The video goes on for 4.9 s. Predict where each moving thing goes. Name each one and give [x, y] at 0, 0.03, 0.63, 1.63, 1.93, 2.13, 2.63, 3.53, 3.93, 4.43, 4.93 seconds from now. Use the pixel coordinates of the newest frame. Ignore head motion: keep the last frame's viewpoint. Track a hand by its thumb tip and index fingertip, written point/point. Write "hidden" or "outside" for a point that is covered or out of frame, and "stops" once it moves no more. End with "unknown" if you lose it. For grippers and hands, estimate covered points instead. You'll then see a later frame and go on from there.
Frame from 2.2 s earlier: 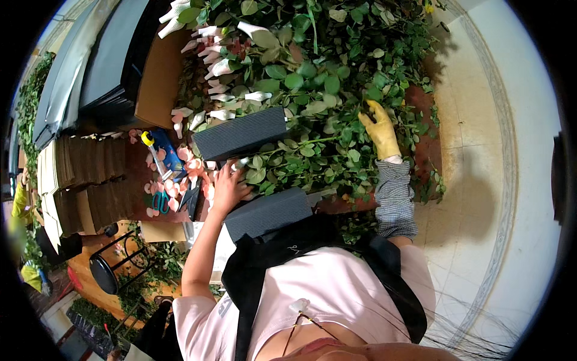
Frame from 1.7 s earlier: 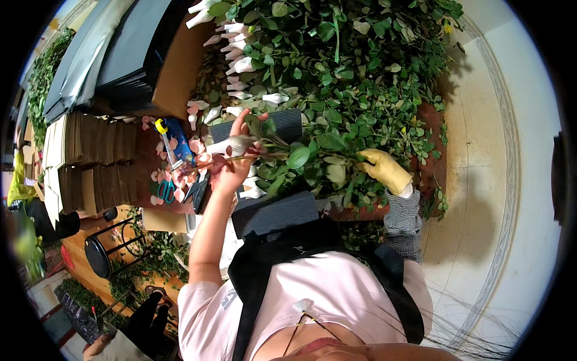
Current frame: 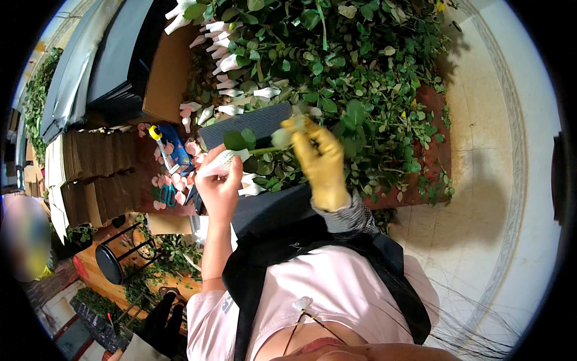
leafy pink rose stem: [287, 144] [288, 146] [298, 158] [287, 160] [281, 158] [283, 152] stops
white foam net bud sleeve: hidden hidden hidden hidden hidden hidden [241, 171] [241, 171] [242, 169] [212, 189] hidden
white foam net bud sleeve: [225, 162] [226, 162] [224, 157] [237, 158] stops
left hand: [242, 159]/[233, 150] [248, 161]/[239, 151] [240, 167]/[238, 146] [256, 178]/[244, 162] [259, 179]/[245, 165] [245, 179]/[240, 169] [250, 191]/[248, 193] [230, 189]/[232, 195] [246, 171]/[240, 175] [222, 182]/[222, 181] [240, 168]/[240, 171]
right hand: [291, 140]/[290, 133] [300, 138]/[299, 134] [334, 164]/[329, 143] [320, 158]/[316, 148] [321, 158]/[316, 142] [325, 156]/[325, 140] [274, 188]/[277, 183] [276, 180]/[277, 172] [267, 172]/[272, 167] [272, 167]/[274, 162] [277, 155]/[270, 146]

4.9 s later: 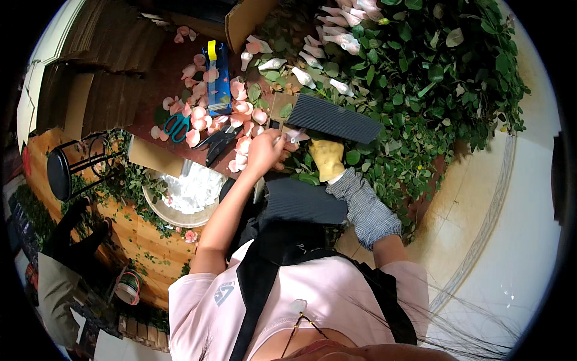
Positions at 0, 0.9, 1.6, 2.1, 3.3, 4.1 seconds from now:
left hand: [277, 136]/[275, 138] [204, 183]/[194, 174] [279, 170]/[273, 166] [289, 146]/[283, 137] [280, 139]/[280, 132] [278, 144]/[279, 134]
right hand: [312, 141]/[311, 129] [310, 145]/[317, 144] [305, 148]/[311, 142] [307, 154]/[305, 142] [311, 153]/[307, 147] [309, 154]/[308, 148]

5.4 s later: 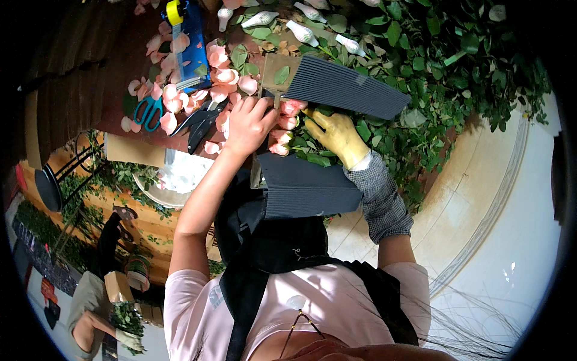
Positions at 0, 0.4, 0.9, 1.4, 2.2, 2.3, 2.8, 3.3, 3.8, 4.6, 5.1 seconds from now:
black corrugated wrapping sheet: hidden hidden hidden hidden hidden hidden hidden hidden outside [319, 65] [337, 69]
left hand: [274, 116]/[276, 109] [260, 108]/[254, 97] [287, 118]/[278, 103] [285, 118]/[275, 103] [230, 137]/[230, 133] [234, 135]/[235, 132] [293, 130]/[287, 130] [303, 132]/[292, 122] [297, 130]/[291, 125] [258, 125]/[237, 129] [314, 98]/[312, 80]
right hand: [310, 123]/[309, 113] [307, 123]/[307, 112] [315, 121]/[314, 107] [301, 116]/[300, 102] [297, 118]/[299, 106] [296, 118]/[295, 107] [320, 134]/[313, 103] unknown

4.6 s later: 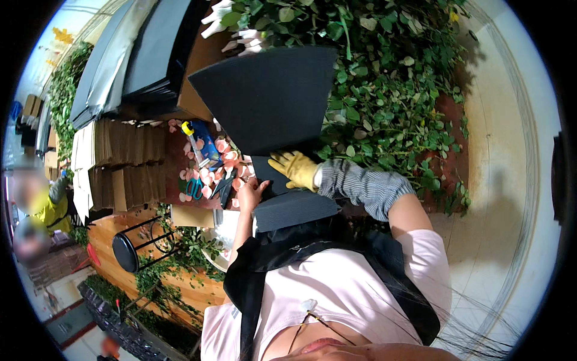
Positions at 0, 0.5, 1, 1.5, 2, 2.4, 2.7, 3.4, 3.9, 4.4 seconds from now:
small brown cardboard piece: [120, 188] [120, 188] [120, 188] [123, 186] [207, 192] [276, 169] [276, 176] [275, 169] [274, 163] [274, 163]
leafy rose stem with netted bud: hidden hidden hidden hidden hidden hidden hidden hidden [334, 118] [369, 149]
left hand: [267, 183]/[255, 191] [281, 148]/[271, 137] [199, 163]/[193, 152] [133, 197]/[125, 190] [192, 199]/[196, 197] [271, 174]/[264, 180] [271, 173]/[262, 175] [278, 184]/[270, 177] [278, 182]/[274, 176] [273, 178]/[270, 165]
right hand: [287, 185]/[271, 160] [286, 187]/[268, 159] [291, 182]/[272, 156] [294, 183]/[276, 155] [290, 183]/[270, 159] [286, 171]/[283, 164] [283, 171]/[275, 162] [266, 157]/[261, 141] [380, 127]/[378, 122] [400, 153]/[394, 147]

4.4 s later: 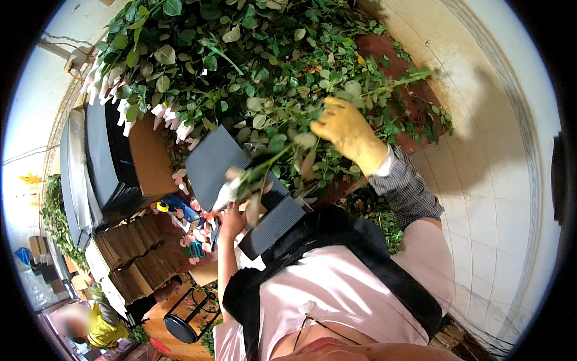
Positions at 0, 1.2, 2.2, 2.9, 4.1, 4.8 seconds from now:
leafy rose stem with netted bud: [302, 140] [299, 184] [293, 187] [293, 187] hidden hidden
leafy rose stem with netted bud: hidden hidden [296, 164] [291, 180] [287, 183] hidden
leafy rose stem with netted bud: hidden hidden hidden hidden [282, 88] [298, 168]
left hand: [250, 208]/[242, 198] [254, 213]/[250, 203] [259, 212]/[254, 201] [256, 216]/[253, 209] [252, 222]/[243, 206] [248, 212]/[245, 205]
right hand: [330, 126]/[320, 124] [319, 165]/[313, 149] [325, 156]/[315, 156] [318, 180]/[307, 168] [322, 74]/[317, 68] [335, 151]/[327, 148]

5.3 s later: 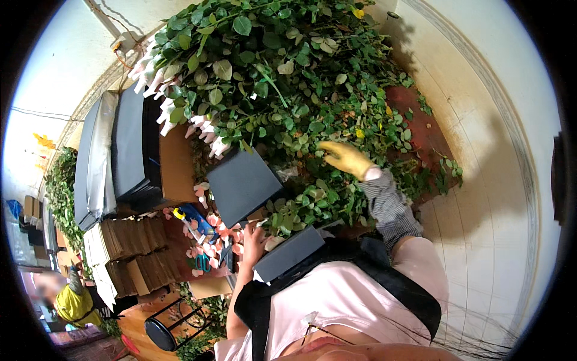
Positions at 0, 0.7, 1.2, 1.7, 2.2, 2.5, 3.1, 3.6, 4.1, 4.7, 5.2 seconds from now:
small bunch of netted roses: hidden [238, 38] [243, 74] [267, 123] [286, 146] [293, 153] [286, 159] [286, 159] [286, 159] [286, 159] hidden
leafy rose stem with netted bud: hidden hidden hidden hidden hidden hidden [304, 120] [297, 117] [299, 84] [328, 98] [365, 111]
right hand: [325, 159]/[321, 144] [244, 35]/[242, 29] [257, 73]/[248, 66] [308, 112]/[301, 103] [319, 141]/[309, 130] [311, 149]/[302, 137] [343, 106]/[341, 96] [360, 116]/[353, 113] [375, 50]/[366, 33] [412, 69]/[414, 67] [455, 91]/[450, 83]

